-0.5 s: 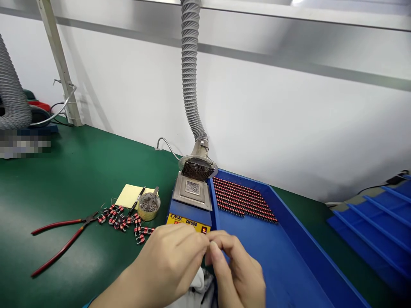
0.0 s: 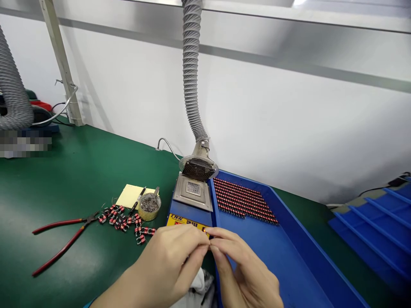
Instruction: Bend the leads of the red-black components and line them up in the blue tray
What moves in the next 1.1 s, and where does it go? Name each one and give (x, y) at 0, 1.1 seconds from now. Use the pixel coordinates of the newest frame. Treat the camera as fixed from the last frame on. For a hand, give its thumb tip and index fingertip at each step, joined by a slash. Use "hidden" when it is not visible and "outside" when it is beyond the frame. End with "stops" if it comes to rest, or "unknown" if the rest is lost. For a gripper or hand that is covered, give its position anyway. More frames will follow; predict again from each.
left hand: (202, 244)/(209, 259) (205, 237)/(201, 204)
right hand: (213, 246)/(208, 252) (208, 233)/(206, 232)

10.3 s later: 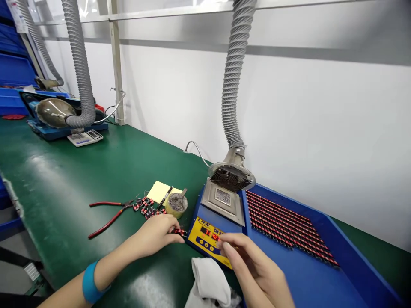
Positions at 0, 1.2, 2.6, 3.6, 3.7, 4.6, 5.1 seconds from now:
pair of red-black components: hidden (231, 238) (227, 250) (212, 236) (211, 236) (209, 235) (213, 245)
left hand: (181, 238)/(177, 234) (253, 263)/(249, 219) (236, 269)/(250, 236) (236, 238)/(235, 251) (236, 238)/(234, 251) (233, 237)/(232, 250) (236, 247)/(235, 263)
right hand: (224, 246)/(216, 244) (257, 242)/(253, 232) (241, 241)/(235, 252) (236, 243)/(234, 248) (238, 243)/(234, 250) (239, 261)/(237, 250) (243, 255)/(234, 258)

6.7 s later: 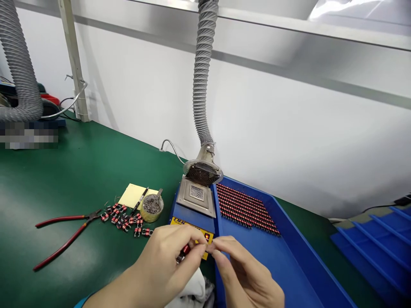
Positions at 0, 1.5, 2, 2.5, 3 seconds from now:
pair of red-black components: (184, 252) hidden (185, 251) (198, 232) (176, 239)
left hand: (201, 241)/(205, 254) (203, 247)/(208, 262) (206, 248)/(207, 264) (209, 242)/(209, 215) (176, 202)/(176, 209)
right hand: (213, 249)/(211, 250) (226, 239)/(220, 275) (237, 242)/(231, 257) (205, 237)/(201, 223) (180, 238)/(181, 232)

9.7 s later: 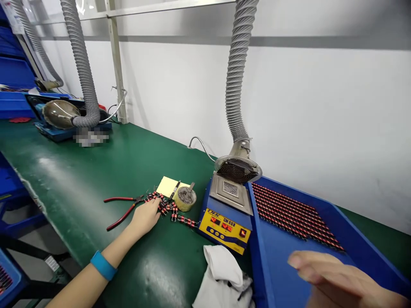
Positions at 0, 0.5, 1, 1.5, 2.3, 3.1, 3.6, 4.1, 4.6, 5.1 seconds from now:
pair of red-black components: hidden hidden (174, 218) (262, 223) (251, 224) (252, 223) (236, 223) (249, 223) (251, 235) (251, 236)
left hand: (160, 212)/(161, 203) (162, 214)/(158, 215) (182, 224)/(179, 223) (258, 219)/(259, 224) (247, 218)/(255, 220) (220, 187)/(223, 191) (239, 201)/(240, 207) (269, 237)/(263, 207) (269, 260)/(264, 213) (271, 258)/(268, 221)

